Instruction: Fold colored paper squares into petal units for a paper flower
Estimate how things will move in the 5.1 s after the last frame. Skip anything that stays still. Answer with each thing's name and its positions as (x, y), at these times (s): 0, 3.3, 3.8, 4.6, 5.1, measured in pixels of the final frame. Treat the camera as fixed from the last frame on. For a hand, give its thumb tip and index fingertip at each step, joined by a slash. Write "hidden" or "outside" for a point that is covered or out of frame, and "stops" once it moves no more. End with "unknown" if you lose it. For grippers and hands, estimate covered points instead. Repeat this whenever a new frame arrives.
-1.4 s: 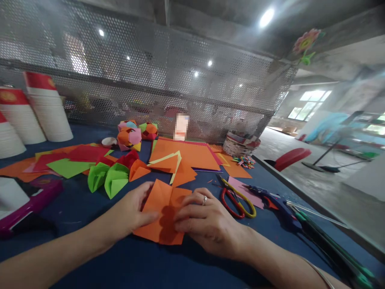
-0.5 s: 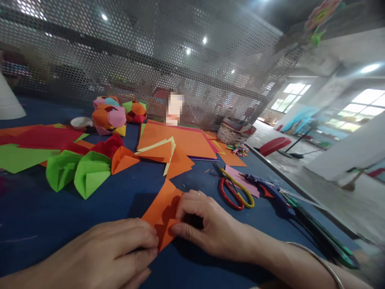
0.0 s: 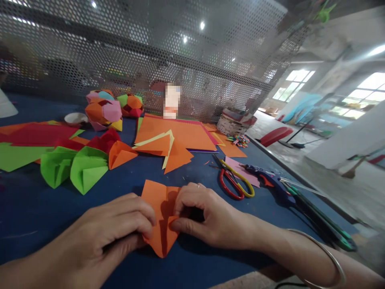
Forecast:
right hand: (168, 225)/(181, 224) (167, 236)/(179, 213) (189, 213)/(183, 203) (184, 232)/(158, 238) (182, 231)/(160, 238)

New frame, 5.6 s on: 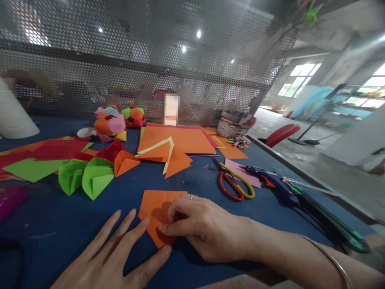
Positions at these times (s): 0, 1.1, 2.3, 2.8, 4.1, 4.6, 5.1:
left hand: outside/(168, 251) outside/(166, 251) outside/(161, 251) (135, 265)/(148, 224) unknown
right hand: (182, 232)/(159, 239) (180, 231)/(160, 230) (181, 237)/(169, 241) (181, 238)/(163, 238) (174, 233)/(169, 190) (191, 212)/(174, 187) (188, 242)/(165, 254)

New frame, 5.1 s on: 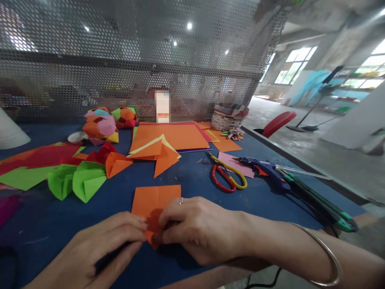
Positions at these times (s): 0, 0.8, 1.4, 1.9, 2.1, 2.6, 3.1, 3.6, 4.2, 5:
left hand: (136, 242)/(145, 240) (156, 233)/(143, 225) (146, 218)/(134, 210) (132, 209)/(128, 207) (130, 202)/(130, 201) (166, 258)/(162, 224) (132, 219)/(154, 215) (129, 239)/(155, 235) (126, 257)/(149, 245) (150, 239)/(149, 244)
right hand: (178, 235)/(156, 248) (179, 250)/(164, 260) (180, 251)/(161, 262) (180, 252)/(158, 261) (180, 250)/(157, 262) (190, 190)/(165, 186) (177, 217)/(173, 225) (173, 231)/(161, 236) (156, 218)/(169, 215) (157, 220)/(170, 214)

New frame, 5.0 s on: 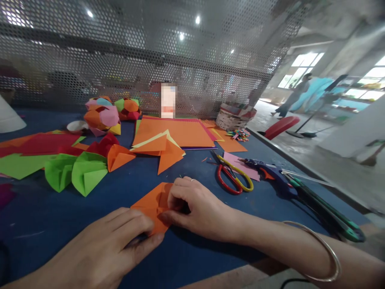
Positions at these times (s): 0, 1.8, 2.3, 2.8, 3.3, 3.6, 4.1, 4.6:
orange folded paper square: (155, 208) (158, 208) (165, 218) (169, 221) (167, 221) stops
right hand: (161, 219)/(176, 213) (171, 192)/(169, 178) (177, 193)/(169, 185) (202, 202)/(176, 213) (187, 243)/(181, 233) (182, 253)/(183, 242) (173, 238)/(185, 225) (173, 238)/(183, 222)

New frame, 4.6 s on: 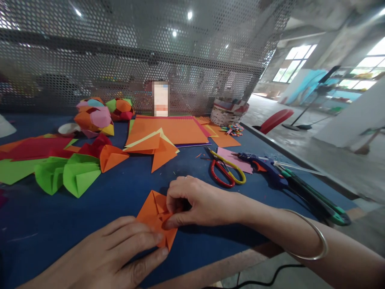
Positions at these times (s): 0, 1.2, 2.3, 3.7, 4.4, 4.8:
orange folded paper square: (158, 219) (158, 218) (160, 216) (166, 215) (171, 216) (171, 214)
left hand: (155, 277)/(168, 257) (140, 250)/(175, 247) (139, 252)/(171, 247) (137, 277)/(153, 241) (176, 230)/(164, 235) (173, 223)/(158, 235)
right hand: (166, 233)/(176, 217) (163, 227)/(174, 216) (181, 216)/(176, 199) (170, 209)/(175, 209) (187, 227)/(175, 199) (189, 228)/(175, 200)

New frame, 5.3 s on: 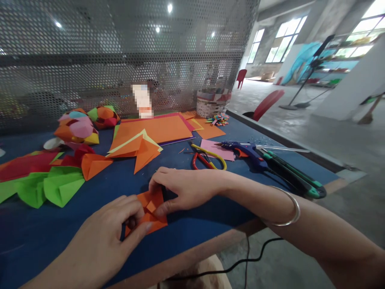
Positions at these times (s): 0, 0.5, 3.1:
left hand: (149, 220)/(136, 233) (150, 219)/(135, 229) (96, 256)/(124, 248)
right hand: (158, 219)/(153, 198) (158, 232)/(152, 196) (160, 232)/(148, 197)

